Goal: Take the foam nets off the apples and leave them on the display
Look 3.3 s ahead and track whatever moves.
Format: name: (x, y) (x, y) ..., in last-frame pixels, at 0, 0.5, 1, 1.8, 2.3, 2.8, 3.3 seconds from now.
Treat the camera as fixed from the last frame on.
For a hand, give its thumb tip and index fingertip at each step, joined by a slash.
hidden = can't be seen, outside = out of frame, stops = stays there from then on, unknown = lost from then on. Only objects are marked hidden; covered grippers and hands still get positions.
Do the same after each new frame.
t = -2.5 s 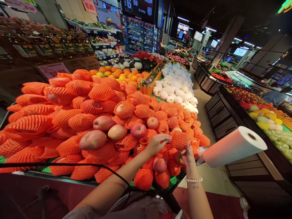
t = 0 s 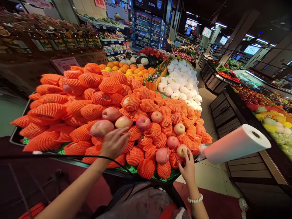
yellowish apple: (182, 150) (185, 150) (193, 165) hidden hidden hidden (177, 168)
orange foam net: (175, 160) (177, 162) (178, 163) (174, 157) (182, 161) (185, 164) (185, 185)
left hand: (125, 138)/(128, 132) (177, 167)/(179, 159) (175, 170)/(179, 156) (170, 169)/(173, 152) (178, 169)/(182, 166) (177, 172)/(176, 150) (175, 162)/(178, 149)
right hand: (180, 160)/(185, 149) (182, 152)/(189, 145) (190, 167)/(200, 158) (184, 162)/(176, 155) (191, 162)/(180, 156) (192, 159)/(187, 154) (178, 172)/(185, 154)

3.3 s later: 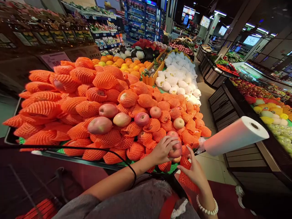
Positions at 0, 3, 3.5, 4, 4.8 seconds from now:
dark red apple: (186, 152) (175, 146) (173, 146) (172, 147) (178, 153)
orange foam net: (186, 152) (175, 146) (173, 146) (172, 147) (178, 153)
left hand: (176, 156)/(178, 143) (172, 144)/(177, 148) unknown
right hand: (179, 165)/(186, 148) (171, 159)/(183, 144) (183, 153)/(178, 149) (173, 158)/(178, 143) (177, 166)/(186, 149)

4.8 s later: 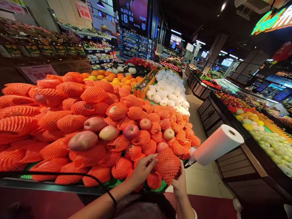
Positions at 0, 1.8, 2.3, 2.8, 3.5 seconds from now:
dark red apple: (167, 165) (177, 165) stops
red-yellow apple: (180, 150) (178, 150) (184, 151) (159, 172) (168, 160)
orange foam net: (180, 150) (178, 150) (184, 151) (159, 172) (168, 160)
right hand: (166, 179)/(175, 160) (175, 151)/(178, 143) (179, 153)/(187, 147) (149, 188)/(160, 162) (158, 177)/(171, 162)

